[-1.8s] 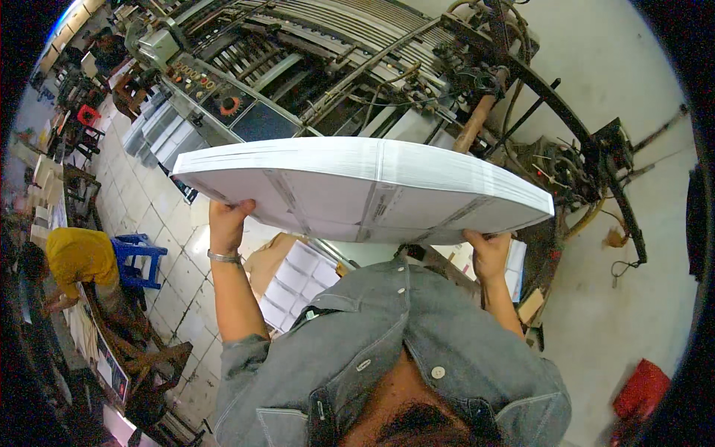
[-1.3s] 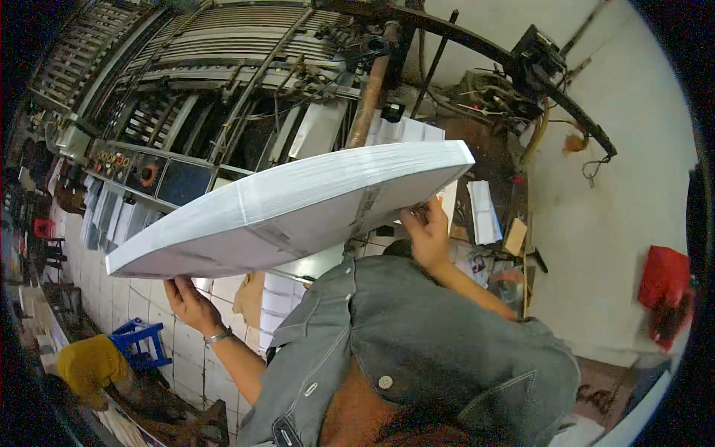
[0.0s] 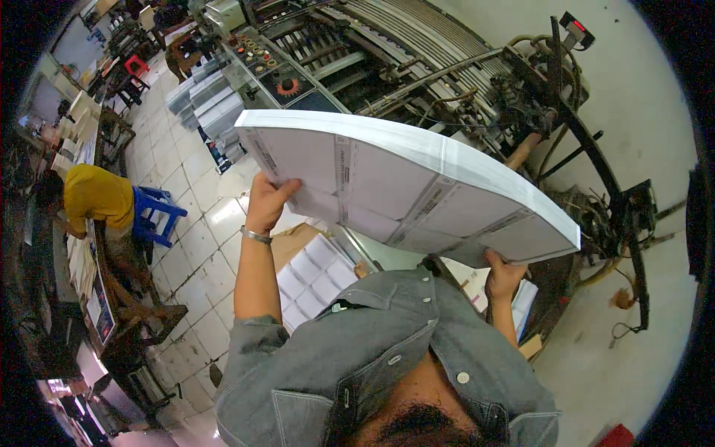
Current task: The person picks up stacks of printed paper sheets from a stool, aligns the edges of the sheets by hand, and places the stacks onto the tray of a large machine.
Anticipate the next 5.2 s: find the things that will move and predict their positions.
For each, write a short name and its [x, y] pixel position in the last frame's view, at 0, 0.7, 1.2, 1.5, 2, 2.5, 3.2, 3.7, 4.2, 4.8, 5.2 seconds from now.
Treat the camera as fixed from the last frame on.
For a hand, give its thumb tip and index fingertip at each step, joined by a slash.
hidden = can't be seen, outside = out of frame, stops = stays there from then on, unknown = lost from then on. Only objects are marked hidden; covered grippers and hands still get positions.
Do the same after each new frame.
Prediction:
thick stack of white printed sheets: [408, 196] [406, 197] [406, 194] [410, 189] [403, 186] [481, 304] [505, 278] [507, 240] stops
left hand: [298, 182]/[295, 167] [295, 181]/[294, 167] [295, 186]/[295, 175] [290, 182]/[291, 171] [246, 176]/[246, 162] [329, 286]/[323, 250] [485, 227]/[478, 230] [492, 187]/[479, 191] [489, 181]/[475, 183] [492, 188]/[481, 183] [473, 224]/[459, 219]
right hand: [487, 252]/[511, 237] [485, 255]/[504, 239] [491, 256]/[506, 242] [491, 255]/[508, 240] [481, 253]/[494, 232] [506, 347]/[517, 332] [528, 320]/[529, 315] [531, 273]/[529, 270] [526, 266]/[523, 263] stops

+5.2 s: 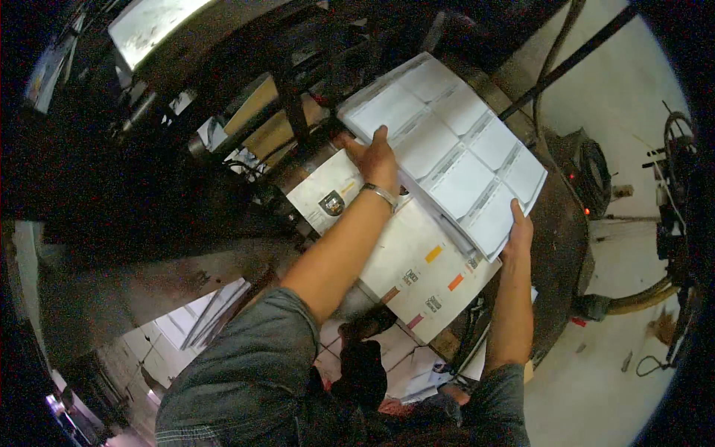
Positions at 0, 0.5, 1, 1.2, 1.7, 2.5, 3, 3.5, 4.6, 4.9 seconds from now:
thick stack of white printed sheets: [456, 148] [454, 144] [459, 145] [455, 142] [464, 145] [461, 143] [457, 143] [457, 144] [453, 135] [450, 130]
flat wooden block: [528, 370] [528, 370] [528, 370] [528, 370] [528, 370] [528, 370] [528, 370] [528, 370] [537, 338] [541, 254]
left hand: [380, 129]/[355, 127] [392, 129]/[374, 123] [393, 122]/[381, 122] [391, 127]/[376, 124] [391, 151]/[389, 143] [393, 143]/[388, 137] [386, 130]/[381, 129] [379, 128]/[372, 121] [353, 116]/[349, 112] [344, 121]/[343, 116]
right hand: [514, 202]/[508, 201] [513, 197]/[508, 197] [515, 197]/[509, 198] [514, 195]/[508, 196] [515, 196]/[510, 198] [514, 197]/[511, 199] [509, 192]/[507, 196] [516, 291]/[535, 290] [496, 334]/[512, 330] [507, 246]/[515, 244]

